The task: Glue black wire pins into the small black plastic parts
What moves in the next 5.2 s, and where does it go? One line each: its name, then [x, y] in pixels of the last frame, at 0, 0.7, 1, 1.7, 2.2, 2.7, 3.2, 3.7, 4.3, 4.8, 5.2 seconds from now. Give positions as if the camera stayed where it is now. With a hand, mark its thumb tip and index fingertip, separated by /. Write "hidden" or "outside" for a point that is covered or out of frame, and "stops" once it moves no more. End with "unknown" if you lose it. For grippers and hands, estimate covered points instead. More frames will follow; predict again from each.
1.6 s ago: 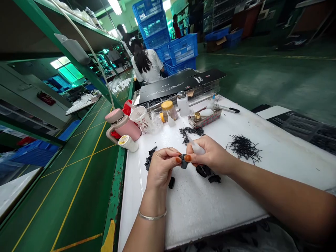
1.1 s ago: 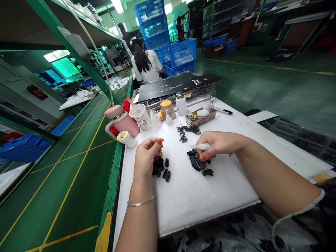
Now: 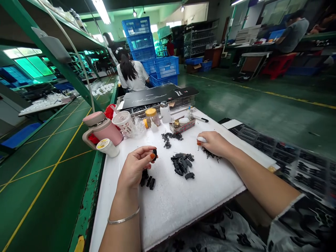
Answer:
small white glue bottle: [201, 139] [174, 146] [171, 151] [170, 155] [175, 143] [182, 133] [181, 134] [181, 134] [181, 134] [181, 135] [186, 126]
small black plastic part: [155, 154] [155, 150] [155, 150] [159, 150] [161, 150] stops
left hand: [155, 153]/[155, 148] [156, 153]/[154, 151] [158, 154]/[155, 151] [163, 157]/[158, 152] [161, 153]/[158, 145] [161, 153]/[153, 139] stops
right hand: [200, 143]/[200, 144] [165, 150]/[164, 152] [167, 153]/[161, 153] [170, 156]/[162, 155] [164, 148]/[170, 146] [173, 137]/[179, 132] [175, 135]/[178, 135] [175, 135]/[177, 136] [174, 136]/[177, 136] [174, 136]/[177, 137] [185, 122]/[184, 126]

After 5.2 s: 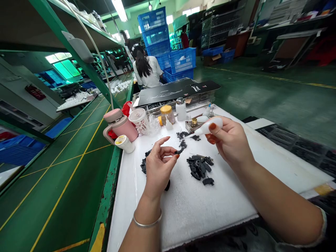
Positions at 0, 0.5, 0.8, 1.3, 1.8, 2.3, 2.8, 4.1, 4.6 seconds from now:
small white glue bottle: [209, 127] [192, 148] [195, 158] [197, 145] [210, 132] [206, 134] [200, 145] [197, 159] [199, 156]
small black plastic part: [179, 151] [180, 154] [181, 156] [181, 152] [195, 135] [190, 141] [184, 156] [183, 175] [185, 171]
tiny black plastic clip: hidden hidden hidden hidden hidden hidden [172, 147] [177, 170] hidden
left hand: [179, 155]/[169, 138] [179, 155]/[168, 137] [180, 156]/[170, 136] [177, 151]/[169, 138] [171, 140]/[170, 134] [180, 145]/[181, 147] [172, 146]/[169, 144] [181, 166]/[173, 168] [177, 159]/[174, 159]
right hand: [209, 122]/[207, 126] [182, 154]/[182, 158] [182, 151]/[185, 162] [184, 149]/[188, 155] [195, 136]/[200, 142] [191, 139]/[196, 145] [185, 154]/[192, 157] [186, 175]/[192, 176] [188, 172]/[194, 173]

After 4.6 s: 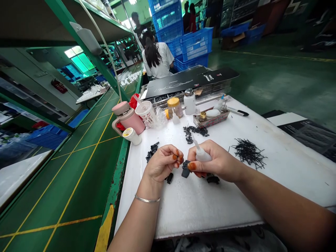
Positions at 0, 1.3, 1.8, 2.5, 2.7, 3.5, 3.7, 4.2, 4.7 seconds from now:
small white glue bottle: [202, 155] [200, 158] [199, 158] [199, 158] [199, 158] [195, 153] [196, 156] [195, 149] [207, 154]
left hand: [179, 156]/[176, 155] [183, 162]/[175, 164] [182, 161]/[176, 163] [182, 162]/[177, 163] [182, 161]/[178, 164] [183, 161]/[179, 163] [183, 161]/[181, 161] [183, 156]/[181, 157] [162, 151]/[162, 151]
right hand: [188, 171]/[195, 172] [188, 175]/[196, 172] [187, 174]/[196, 173] [187, 174]/[197, 174] [187, 174]/[197, 173] [186, 168]/[194, 169] [185, 168]/[193, 170] [185, 161]/[191, 163] [203, 167]/[213, 164]

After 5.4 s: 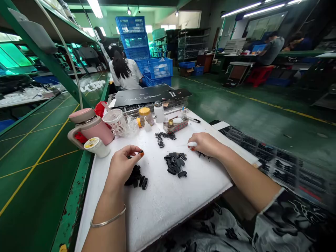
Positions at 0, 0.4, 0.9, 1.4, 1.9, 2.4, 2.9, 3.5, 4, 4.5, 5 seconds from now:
small white glue bottle: [192, 144] [191, 139] [191, 135] [166, 137] [166, 149] [164, 154] [166, 142] [176, 126] [178, 125] [174, 132] [173, 133]
small black plastic part: [141, 152] [142, 151] [143, 148] [146, 151] [148, 153] [149, 151] [151, 150] [150, 148] [151, 147] [153, 150] [153, 151]
left hand: [143, 153]/[140, 151] [141, 149]/[143, 144] [145, 151]/[142, 141] [149, 153]/[148, 146] [151, 156]/[149, 148] [153, 155]/[150, 151] [155, 152]/[152, 151] [153, 148]/[151, 149] [154, 150]/[153, 148] stops
right hand: [195, 148]/[191, 148] [192, 143]/[190, 143] [191, 139]/[188, 139] [152, 146]/[156, 147] [152, 154]/[155, 155] [155, 153]/[154, 157] [153, 149]/[160, 146] [170, 124]/[174, 123] [174, 126]/[174, 128] [167, 133]/[169, 134] [166, 134]/[169, 136]

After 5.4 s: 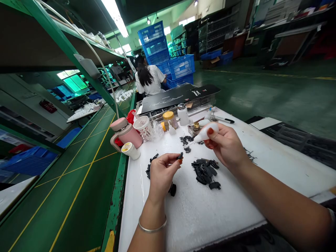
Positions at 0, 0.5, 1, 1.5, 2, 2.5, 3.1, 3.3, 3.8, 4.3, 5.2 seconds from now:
small white glue bottle: [207, 132] [193, 149] [194, 149] [196, 151] [212, 137] [223, 129] [218, 131] [214, 132] [205, 140] [202, 146] [199, 146]
small black plastic part: [180, 156] [179, 155] [181, 155] [185, 159] [201, 136] [207, 128] [201, 135] [198, 136] [193, 149] [190, 157] [189, 159]
tiny black plastic clip: hidden hidden hidden hidden hidden hidden hidden [182, 139] [178, 150] [182, 156] [184, 156]
left hand: [182, 159]/[181, 155] [182, 159]/[174, 147] [181, 158]/[168, 143] [181, 158]/[172, 143] [164, 152]/[158, 145] [177, 139]/[179, 138] [180, 143]/[185, 142] [181, 142]/[183, 142] [179, 148]/[177, 145] [181, 153]/[179, 151] [182, 154]/[180, 151]
right hand: [206, 128]/[206, 136] [182, 156]/[183, 155] [183, 151]/[184, 158] [183, 158]/[186, 157] [202, 133]/[202, 135] [210, 124]/[211, 125] [204, 128]/[205, 129] [200, 130]/[201, 132] [192, 143]/[195, 150] [188, 154]/[191, 157] [187, 153]/[191, 160]

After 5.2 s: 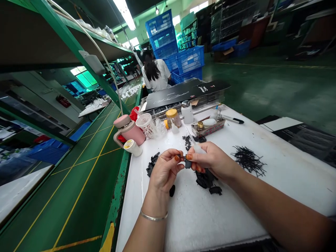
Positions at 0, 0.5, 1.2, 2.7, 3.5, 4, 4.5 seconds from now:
small white glue bottle: [199, 150] [198, 152] [198, 150] [198, 150] [198, 157] [198, 155] [196, 153]
small black plastic part: [187, 162] [188, 163] [188, 163] [187, 163] [188, 165] [188, 166] [188, 169]
left hand: [181, 156]/[179, 153] [182, 158]/[178, 155] [183, 159]/[179, 155] [184, 160]/[179, 156] [184, 164]/[178, 160] [181, 160]/[179, 159] [182, 162]/[179, 162]
right hand: [185, 156]/[190, 163] [187, 156]/[191, 163] [187, 156]/[191, 163] [186, 158]/[190, 162] [186, 160]/[189, 163] [186, 161]/[190, 165] [185, 164]/[189, 168]

